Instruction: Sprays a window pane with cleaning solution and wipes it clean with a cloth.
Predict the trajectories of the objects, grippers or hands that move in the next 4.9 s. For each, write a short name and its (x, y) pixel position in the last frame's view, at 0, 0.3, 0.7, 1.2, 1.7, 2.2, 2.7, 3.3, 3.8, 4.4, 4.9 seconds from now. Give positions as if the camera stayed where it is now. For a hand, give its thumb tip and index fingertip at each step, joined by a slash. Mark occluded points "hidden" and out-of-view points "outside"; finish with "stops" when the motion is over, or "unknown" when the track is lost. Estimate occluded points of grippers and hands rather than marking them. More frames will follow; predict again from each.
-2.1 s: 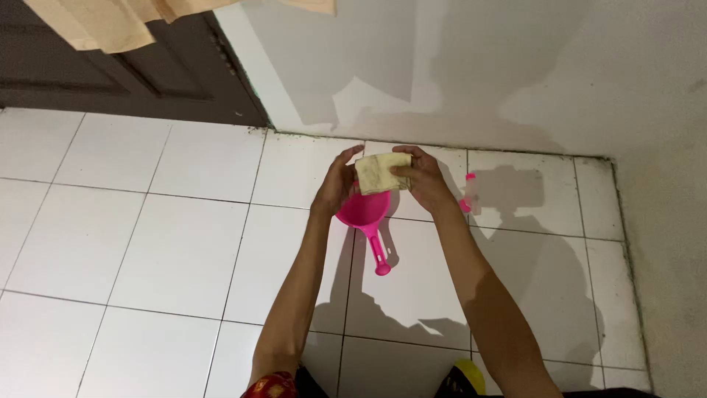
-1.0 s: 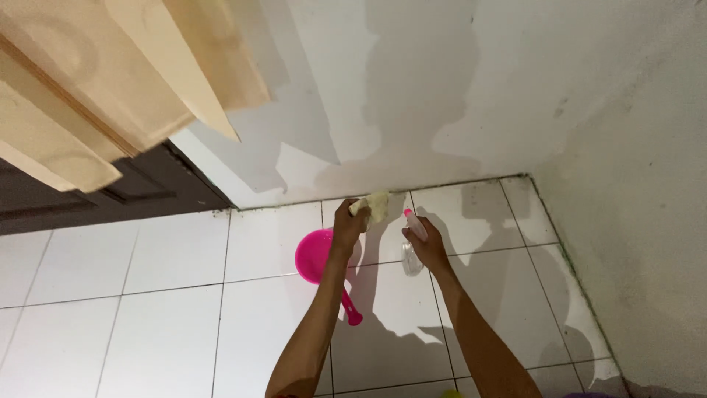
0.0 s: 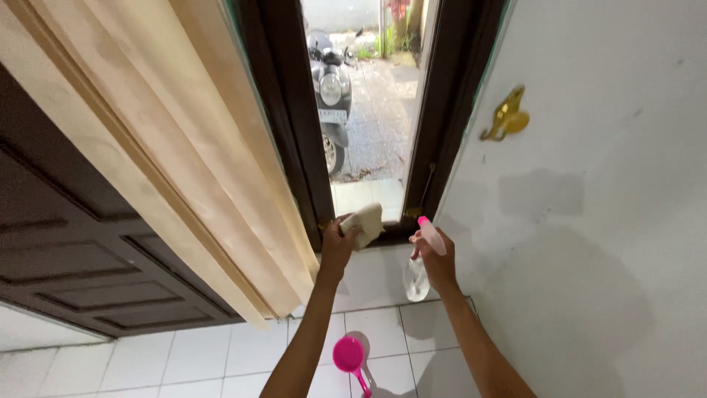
pale yellow folded cloth: (363, 224) (351, 153) (346, 65) outside outside outside (337, 1) outside outside outside (334, 43)
clear spray bottle with pink nozzle: (421, 262) (434, 141) (445, 12) outside outside outside outside outside outside outside outside
left hand: (358, 226)/(356, 219) (337, 158)/(340, 146) (329, 64)/(325, 55) outside outside outside outside outside outside outside (319, 33)/(308, 22)
right hand: (410, 237)/(413, 235) (424, 112)/(420, 111) outside outside outside outside outside outside outside outside outside

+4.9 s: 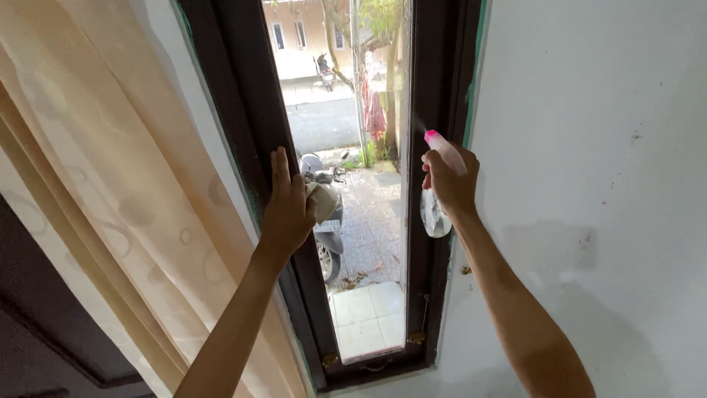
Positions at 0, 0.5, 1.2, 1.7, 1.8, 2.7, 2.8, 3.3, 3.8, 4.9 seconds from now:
pale yellow folded cloth: (324, 201) (320, 207) (317, 208) (313, 209) (313, 208) (316, 212) (317, 214) (317, 231) (317, 244) (321, 255)
clear spray bottle with pink nozzle: (437, 188) (452, 150) (367, 82) (344, 132) (346, 139) (386, 180) (394, 182) (384, 219) (343, 203) (371, 239)
left hand: (311, 195)/(303, 188) (309, 202)/(300, 193) (306, 200)/(299, 193) (300, 199)/(296, 194) (302, 199)/(297, 195) (308, 206)/(299, 199) (308, 209)/(300, 201) (308, 226)/(300, 214) (308, 240)/(302, 231) (313, 249)/(305, 240)
right hand: (427, 156)/(424, 147) (448, 113)/(448, 123) (352, 32)/(368, 2) (316, 97)/(310, 83) (319, 107)/(314, 92) (371, 147)/(368, 142) (384, 152)/(380, 147) (363, 192)/(365, 199) (323, 177)/(323, 182) (352, 214)/(353, 222)

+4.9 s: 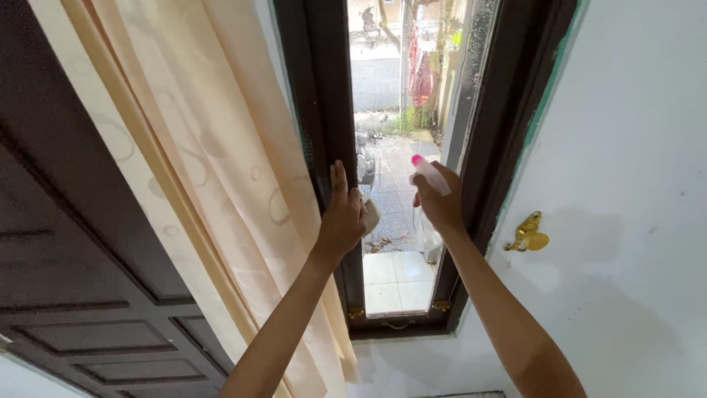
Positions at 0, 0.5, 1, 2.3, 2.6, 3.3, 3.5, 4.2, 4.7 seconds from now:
pale yellow folded cloth: (370, 214) (376, 239) (367, 258) (353, 278) (355, 274) (353, 280) (356, 289) (362, 304) (361, 308)
clear spray bottle with pink nozzle: (428, 203) (460, 219) (449, 250) (406, 276) (398, 260) (384, 272) (397, 289) (450, 303) (437, 297)
left hand: (362, 208)/(356, 198) (367, 234)/(362, 225) (358, 254)/(355, 245) (346, 270)/(342, 264) (346, 270)/(342, 263) (347, 273)/(342, 265) (351, 282)/(345, 275) (356, 300)/(352, 291) (356, 304)/(351, 293)
right hand: (412, 176)/(411, 184) (451, 187)/(448, 192) (439, 222)/(440, 233) (390, 258)/(390, 261) (384, 241)/(383, 244) (365, 256)/(367, 260) (378, 271)/(381, 276) (444, 278)/(443, 283) (425, 273)/(424, 278)

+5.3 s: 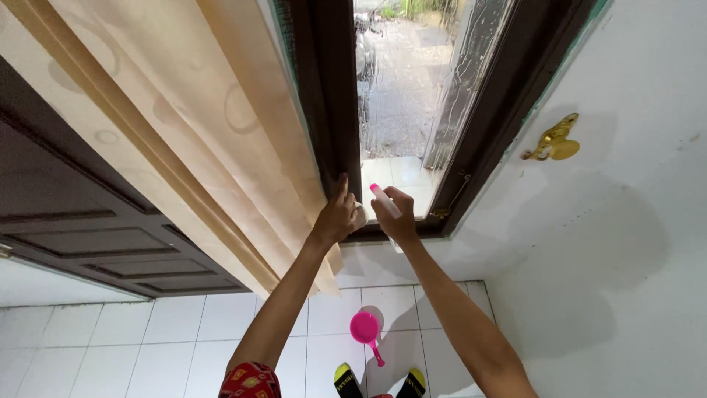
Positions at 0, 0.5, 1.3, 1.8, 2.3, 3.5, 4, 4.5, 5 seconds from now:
pale yellow folded cloth: (360, 217) (362, 227) (365, 229) (365, 233) (372, 233) (361, 233) (360, 240) (362, 244) (365, 248)
clear spray bottle with pink nozzle: (390, 216) (405, 229) (442, 252) (424, 254) (408, 250) (398, 257) (386, 256) (420, 268) (420, 275)
left hand: (356, 211)/(352, 203) (358, 222)/(355, 213) (359, 225)/(354, 219) (358, 229)/(355, 220) (367, 229)/(362, 222) (355, 231)/(351, 226) (354, 237)/(350, 233) (357, 241)/(353, 237) (360, 244)/(356, 240)
right hand: (374, 199)/(376, 200) (390, 211)/(392, 216) (431, 230)/(432, 234) (414, 237)/(415, 241) (399, 233)/(400, 238) (385, 244)/(388, 248) (371, 244)/(375, 246) (411, 250)/(413, 254) (410, 255)/(414, 260)

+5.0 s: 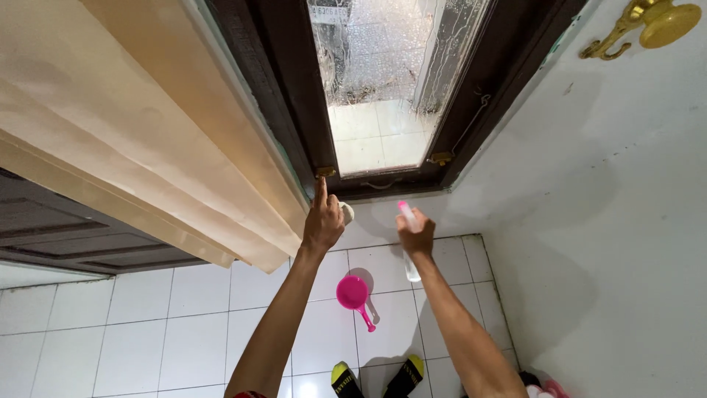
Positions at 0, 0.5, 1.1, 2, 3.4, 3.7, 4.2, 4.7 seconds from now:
pale yellow folded cloth: (346, 213) (361, 216) (367, 209) (394, 138) (410, 123) (399, 184) (387, 259) (377, 279)
clear spray bottle with pink nozzle: (411, 240) (435, 237) (437, 244) (464, 175) (505, 131) (451, 210) (429, 280) (403, 289)
left hand: (340, 209)/(334, 205) (354, 215)/(350, 207) (360, 209)/(356, 201) (388, 138)/(381, 125) (404, 117)/(402, 110) (390, 173)/(386, 170) (377, 261)/(381, 250) (369, 278)/(370, 271)
right hand: (399, 218)/(403, 224) (429, 212)/(432, 218) (429, 217)/(432, 224) (458, 143)/(455, 151) (487, 86)/(489, 86) (436, 178)/(439, 183) (423, 257)/(430, 254) (404, 281)/(411, 276)

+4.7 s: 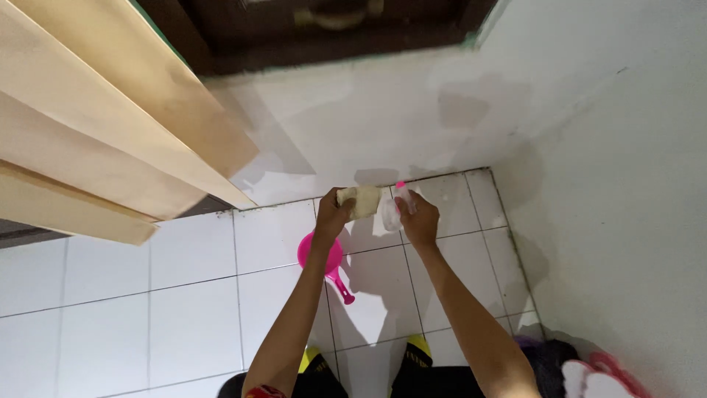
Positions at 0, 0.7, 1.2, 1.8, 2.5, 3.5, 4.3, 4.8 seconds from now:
pale yellow folded cloth: (361, 201) (360, 210) (378, 209) (399, 160) outside hidden hidden hidden
clear spray bottle with pink nozzle: (397, 209) (385, 217) (389, 225) (388, 251) (388, 251) hidden hidden hidden
left hand: (351, 200)/(352, 193) (351, 210)/(352, 203) (369, 207)/(369, 198) (371, 166)/(384, 130) outside unknown
right hand: (397, 197)/(405, 192) (384, 210)/(389, 205) (385, 218)/(393, 206) (376, 203)/(400, 152) outside unknown

